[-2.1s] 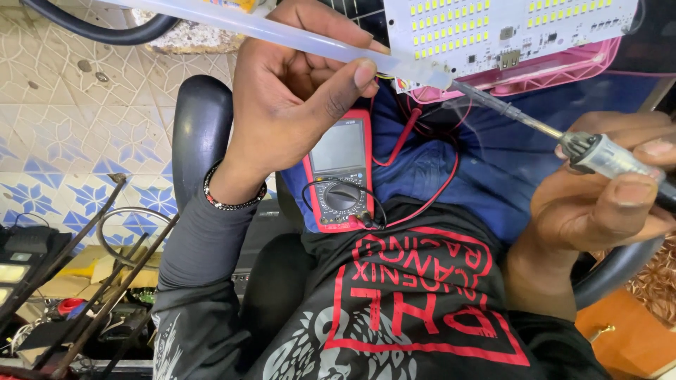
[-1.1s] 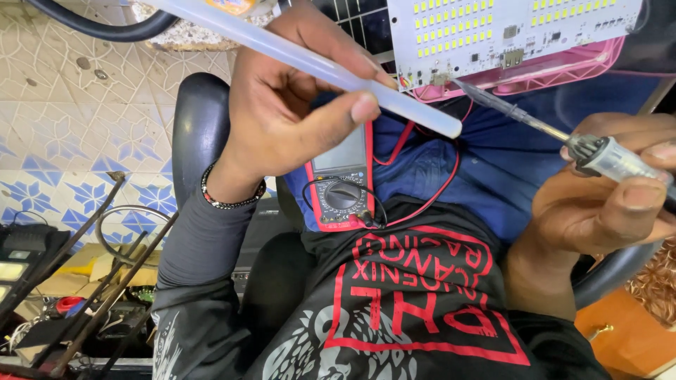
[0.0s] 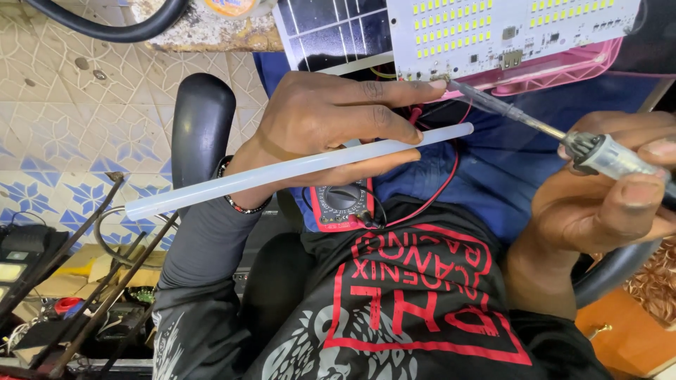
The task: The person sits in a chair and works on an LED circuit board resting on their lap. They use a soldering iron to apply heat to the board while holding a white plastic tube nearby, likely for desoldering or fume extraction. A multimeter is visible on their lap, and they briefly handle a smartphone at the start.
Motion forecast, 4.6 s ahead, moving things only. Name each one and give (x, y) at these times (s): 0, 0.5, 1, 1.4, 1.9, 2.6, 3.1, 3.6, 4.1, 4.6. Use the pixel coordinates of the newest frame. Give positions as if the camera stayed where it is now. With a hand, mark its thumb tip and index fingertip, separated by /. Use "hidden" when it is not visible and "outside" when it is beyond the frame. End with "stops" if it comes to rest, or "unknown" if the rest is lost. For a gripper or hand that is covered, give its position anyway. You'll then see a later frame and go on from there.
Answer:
translucent white glue stick: (301, 167) (301, 167) (301, 167) (301, 167) (302, 169) (299, 162) (302, 161) (313, 140) (304, 140) (280, 162)
soldering iron: (581, 148) (583, 149) (589, 150) (584, 149) (670, 177) outside outside (633, 225) (645, 223) outside
left hand: (418, 153)/(414, 143) (419, 152)/(415, 141) (419, 151)/(414, 142) (420, 152)/(414, 143) (417, 153)/(413, 143) (420, 169)/(423, 145) (422, 160)/(421, 141) (413, 154)/(412, 141) (413, 158)/(418, 136) (408, 164)/(412, 147)
right hand: (651, 177)/(634, 149) (654, 177)/(633, 155) (658, 182)/(613, 175) (654, 179)/(617, 162) outside/(647, 205) (649, 120)/(637, 106) outside/(674, 148) (566, 276)/(560, 242) (570, 272)/(570, 240) (630, 240)/(632, 212)

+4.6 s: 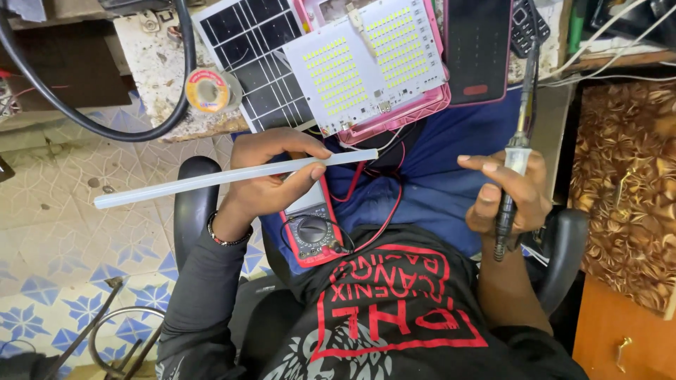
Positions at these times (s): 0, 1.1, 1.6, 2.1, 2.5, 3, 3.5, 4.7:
translucent white glue stick: (238, 175) (258, 181) (185, 172) (192, 163) (196, 155) (197, 154) (195, 153) (192, 149)
soldering iron: (519, 144) (528, 140) (518, 144) (510, 148) (504, 151) (467, 146) (463, 147) (472, 152)
left hand: (324, 162)/(326, 153) (329, 165)/(318, 150) (280, 145)/(265, 140) (285, 136)/(269, 131) stops
right hand: (490, 182)/(488, 166) (529, 188)/(517, 152) unknown

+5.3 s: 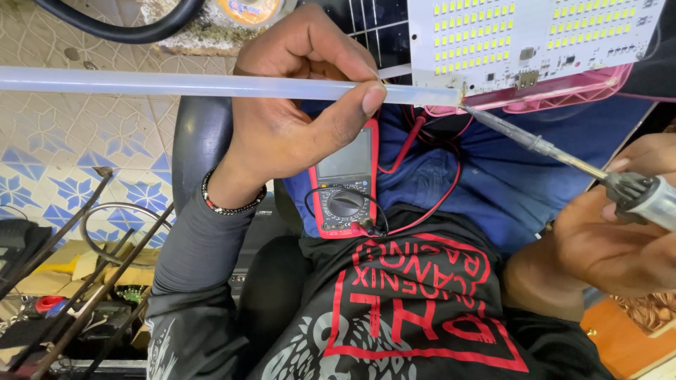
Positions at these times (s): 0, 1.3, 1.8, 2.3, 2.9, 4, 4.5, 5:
soldering iron: (627, 189) (621, 183) (614, 177) (624, 182) (631, 184) (619, 180) (627, 178) (626, 179)
right hand: outside/(616, 213) outside/(609, 209) outside/(610, 202) outside/(612, 209) outside/(620, 212) outside/(612, 207) outside/(615, 198) outside/(616, 203)

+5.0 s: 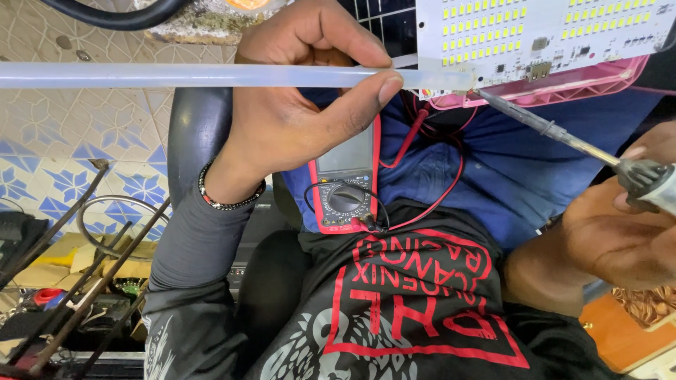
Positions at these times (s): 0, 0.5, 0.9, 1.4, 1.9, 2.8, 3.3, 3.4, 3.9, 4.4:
soldering iron: (637, 176) (635, 173) (635, 173) (628, 174) (626, 172) (625, 172) (627, 173) (622, 171) (614, 177) (613, 177)
right hand: outside/(624, 201) outside/(621, 196) outside/(623, 196) outside/(633, 175) outside/(622, 196) outside/(624, 198) outside/(625, 191) outside/(614, 197) (675, 227)/(620, 196) (672, 234)/(623, 199)

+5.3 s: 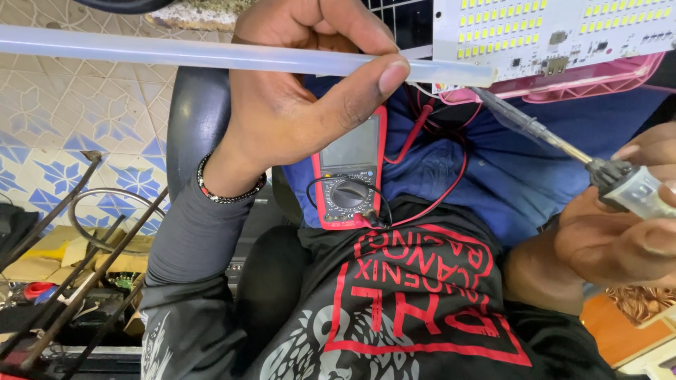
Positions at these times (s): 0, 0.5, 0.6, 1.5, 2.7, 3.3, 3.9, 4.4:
soldering iron: (608, 175) (604, 176) (608, 179) (612, 175) (618, 182) (594, 182) (629, 187) (635, 195)
left hand: (402, 68)/(379, 51) (404, 68)/(381, 51) (404, 67)/(381, 52) (403, 66)/(383, 50) (401, 66)/(381, 50) (401, 66)/(381, 51) (409, 74)/(386, 61) (408, 71)/(387, 64)
right hand: (669, 237)/(646, 193) (667, 242)/(648, 190) (669, 240)/(647, 199) (666, 240)/(655, 190) (675, 246)/(628, 203) (659, 241)/(638, 198) (654, 157)/outside outside/(637, 208)

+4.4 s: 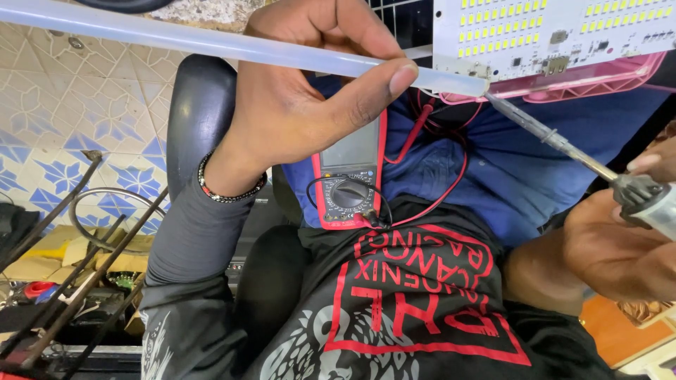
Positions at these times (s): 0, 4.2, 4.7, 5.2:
soldering iron: (637, 193) (620, 176) (625, 179) (626, 179)
left hand: (410, 69)/(389, 62) (410, 64)/(389, 60) (405, 62)/(381, 56) (404, 57)/(383, 58)
right hand: outside/(639, 207) (671, 206)/(634, 212) outside/(656, 186) (666, 233)/(662, 204)

